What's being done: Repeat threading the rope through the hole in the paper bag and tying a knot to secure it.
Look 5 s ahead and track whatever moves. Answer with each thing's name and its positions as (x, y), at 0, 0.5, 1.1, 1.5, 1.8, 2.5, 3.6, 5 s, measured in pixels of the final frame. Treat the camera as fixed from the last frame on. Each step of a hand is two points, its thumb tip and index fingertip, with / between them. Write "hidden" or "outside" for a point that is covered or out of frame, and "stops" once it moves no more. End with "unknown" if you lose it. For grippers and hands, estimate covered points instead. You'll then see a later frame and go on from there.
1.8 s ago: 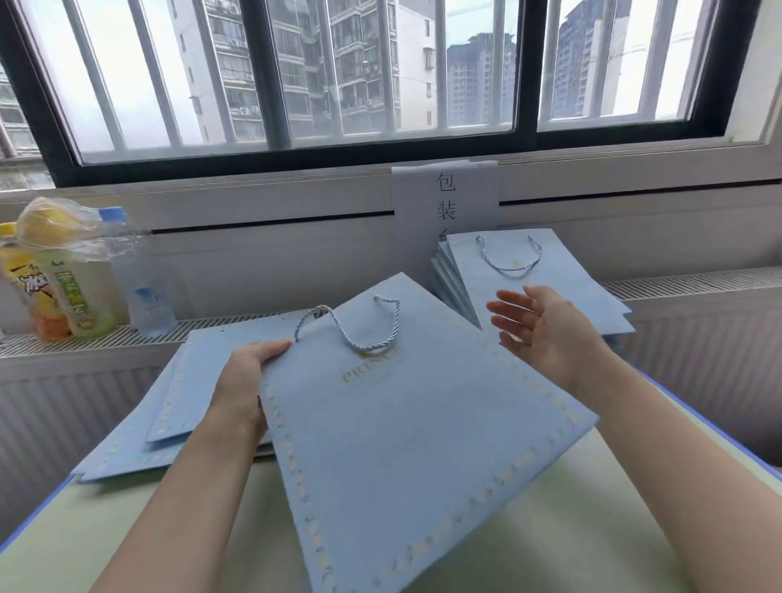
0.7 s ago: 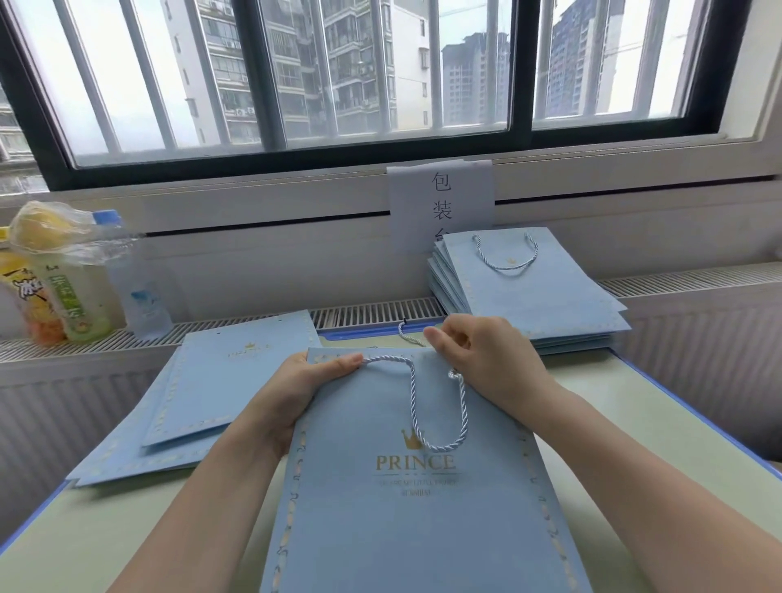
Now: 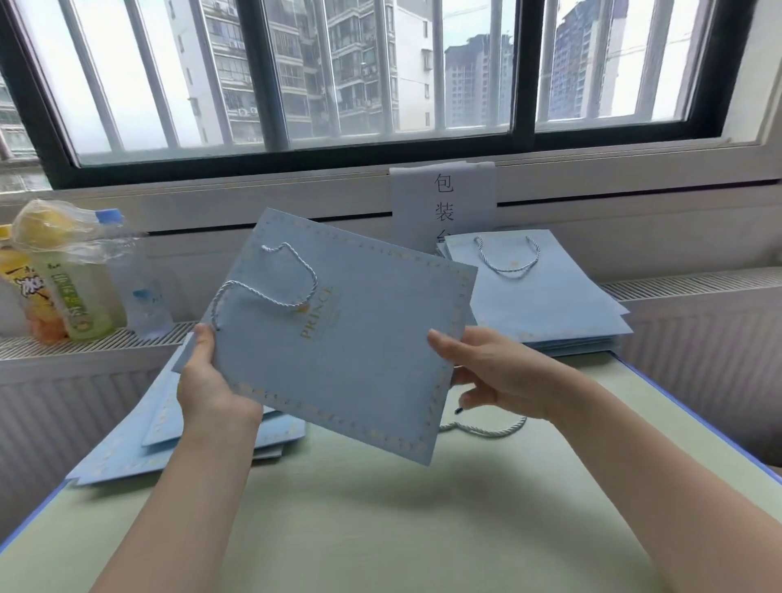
light blue paper bag with rope handles: (336, 330) (382, 291) (528, 244) (536, 280) (535, 280) (529, 285) stops
light blue PRINCE paper bag: (169, 413) (169, 413) (169, 413) (169, 413) (169, 413) (255, 356) (432, 454) (469, 546)
left hand: (215, 314)/(231, 311) (335, 330)/(350, 315) (341, 362)/(361, 359) (354, 379)/(366, 371) (337, 377)/(341, 348) (326, 326)/(317, 342) (309, 340)/(302, 332) (403, 373)/(397, 377)
right hand: (426, 330)/(411, 353) (439, 346)/(427, 352) (542, 293)/(540, 310) (550, 323)/(556, 322) (552, 314)/(543, 313) (447, 330)/(441, 333) (488, 304)/(475, 312) (386, 385)/(385, 375)

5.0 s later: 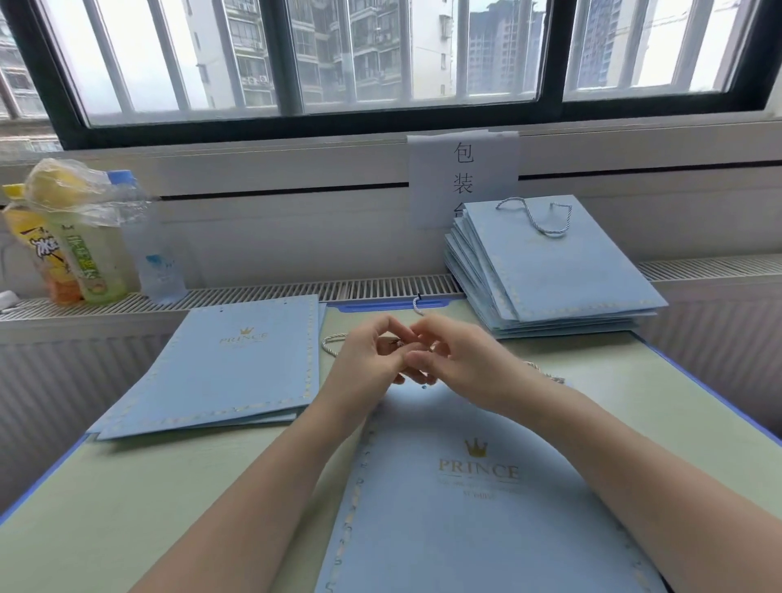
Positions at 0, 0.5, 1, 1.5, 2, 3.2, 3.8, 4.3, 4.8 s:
light blue PRINCE paper bag: (483, 514) (480, 519) (475, 532) (483, 506) (481, 509) (463, 488) (456, 491) (459, 495) (457, 503)
twisted blue-white rope with black tips: hidden (425, 363) (415, 364) (436, 337) (414, 349) (398, 373) (448, 312) (455, 288) (467, 383)
left hand: (420, 343)/(415, 346) (405, 361)/(405, 370) (389, 331)/(377, 375) (409, 332)/(398, 360) (404, 331)/(396, 358) (378, 316)/(351, 357) (359, 347)/(330, 371) (383, 354)/(378, 354) (412, 374)/(417, 357)
right hand: (403, 354)/(402, 345) (440, 345)/(427, 349) (410, 339)/(423, 350) (413, 323)/(431, 334) (399, 343)/(422, 348) (401, 381)/(420, 372) (490, 245)/(496, 255) (509, 250)/(500, 234) (457, 300)/(432, 308)

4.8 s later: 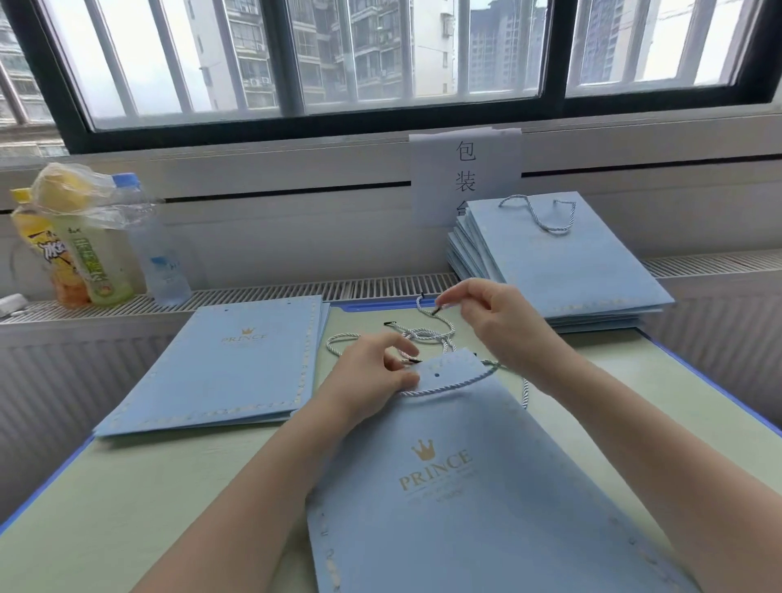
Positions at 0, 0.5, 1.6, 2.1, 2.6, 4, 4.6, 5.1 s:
light blue PRINCE paper bag: (462, 501) (439, 503) (440, 521) (440, 517) (465, 443) (357, 294) (318, 307) (412, 332)
twisted blue-white rope with black tips: (470, 381) (413, 382) (375, 391) (408, 393) (445, 336) hidden hidden hidden
twisted blue-white rope with black tips: (525, 394) (525, 394) (525, 394) (525, 394) (525, 394) (525, 394) (508, 423) (545, 343)
left hand: (416, 373)/(420, 356) (401, 343)/(389, 359) (388, 345)/(398, 371) (394, 349)/(386, 359) (367, 322)/(347, 348) (306, 277)/(349, 276) (270, 307)/(268, 315) (335, 313)/(364, 310)
right hand: (459, 298)/(435, 306) (415, 347)/(411, 349) (389, 367)/(389, 367) (411, 338)/(399, 345) (461, 272)/(453, 267) (434, 311)/(414, 304) (467, 359)/(463, 359) (535, 265)/(516, 264)

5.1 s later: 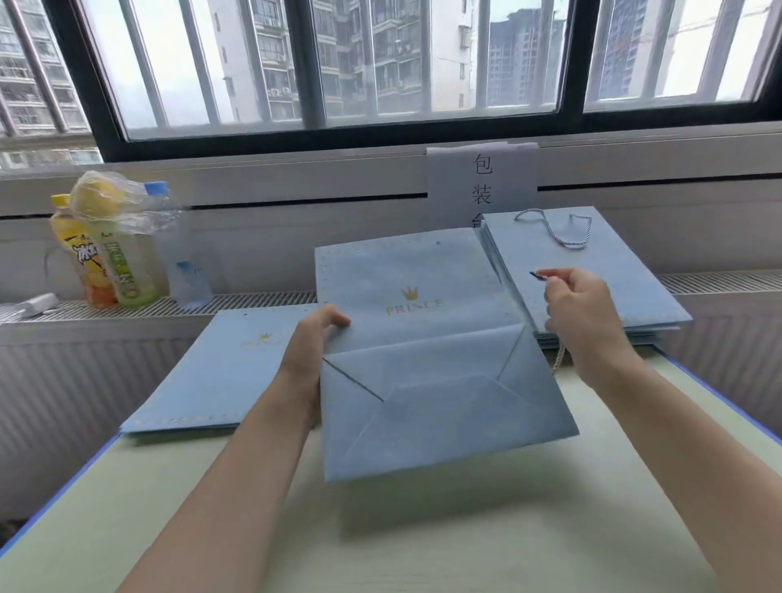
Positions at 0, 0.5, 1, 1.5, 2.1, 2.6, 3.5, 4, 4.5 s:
light blue PRINCE paper bag: (428, 342) (456, 439) (496, 520) (485, 515) (487, 520) (487, 545) (465, 525) (434, 511) (442, 514)
twisted blue-white rope with black tips: (560, 357) (573, 383) (449, 352) (442, 359) hidden hidden (414, 372) (464, 313) (482, 337)
left hand: (354, 321)/(381, 319) (374, 323)/(364, 333) (418, 364)/(416, 363) (411, 346)/(415, 356) (414, 344)/(422, 359) (416, 334)/(413, 364) (387, 337)/(359, 374) (329, 349)/(325, 360) (430, 381)/(428, 367)
right hand: (551, 279)/(531, 278) (500, 311)/(516, 348) (453, 344)/(441, 347) (426, 360)/(421, 361) (420, 378)/(424, 366) (411, 384)/(420, 364) (421, 363)/(436, 356) (542, 252)/(535, 241) (520, 252)/(495, 261)

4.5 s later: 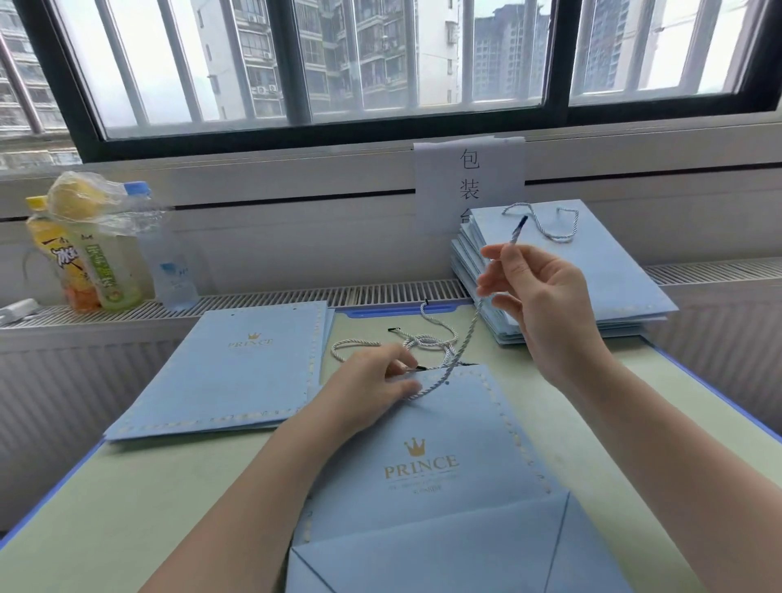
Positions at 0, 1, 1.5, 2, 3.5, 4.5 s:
light blue PRINCE paper bag: (434, 511) (417, 518) (422, 535) (418, 532) (427, 534) (427, 530)
twisted blue-white rope with black tips: (469, 333) (435, 410) (415, 423) (417, 433) (407, 437) (415, 442)
left hand: (419, 378)/(418, 364) (404, 359)/(390, 363) (403, 369)/(405, 373) (403, 373)/(408, 373) (390, 364)/(393, 358) (392, 368)/(395, 362)
right hand: (506, 247)/(481, 255) (426, 356)/(416, 357) (447, 390)/(426, 386) (408, 368)/(406, 370) (400, 362)/(404, 342) (407, 384)/(412, 376)

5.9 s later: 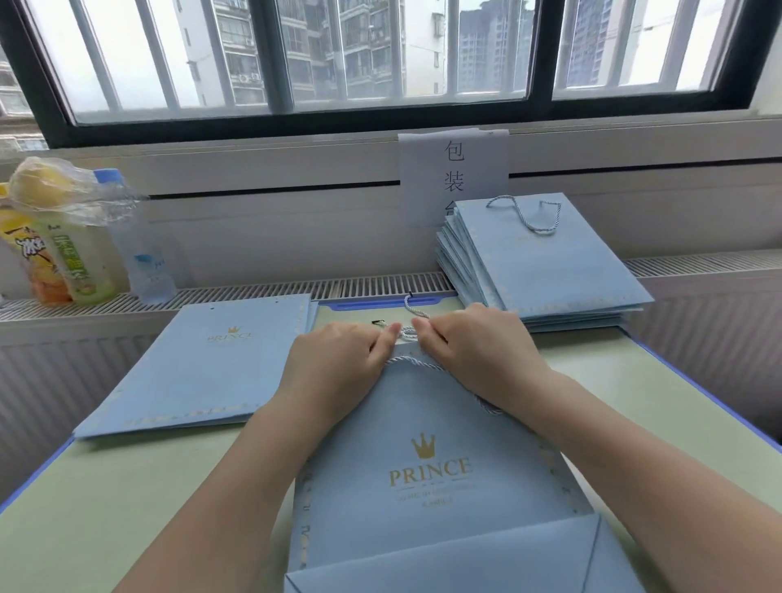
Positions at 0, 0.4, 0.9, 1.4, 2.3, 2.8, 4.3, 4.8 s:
light blue PRINCE paper bag: (442, 523) (442, 523) (445, 439) (361, 331) (351, 200) (440, 204) (550, 267) (550, 267)
light blue PRINCE paper bag: (208, 362) (208, 362) (208, 362) (208, 362) (208, 362) (208, 362) (208, 362) (188, 363)
twisted blue-white rope with black tips: hidden hidden hidden hidden (327, 230) (430, 194) (537, 255) (537, 255)
twisted blue-white rope with black tips: (418, 362) (420, 351) (418, 318) (364, 310) hidden hidden hidden hidden
twisted blue-white rope with black tips: hidden hidden hidden hidden (410, 385) (410, 385) (393, 384) (391, 376)
left hand: (396, 315)/(362, 362) (414, 322)/(377, 354) (375, 317)/(371, 309) (264, 279)/(272, 294) (377, 291)/(351, 238) (378, 332)/(393, 300) (294, 368)/(281, 358) (289, 342)/(288, 350)
right hand: (411, 314)/(451, 347) (413, 307)/(447, 347) (442, 294)/(442, 319) (371, 373)/(363, 326) (458, 281)/(447, 296) (474, 294)/(470, 296) (404, 373)/(404, 360) (403, 370)/(409, 368)

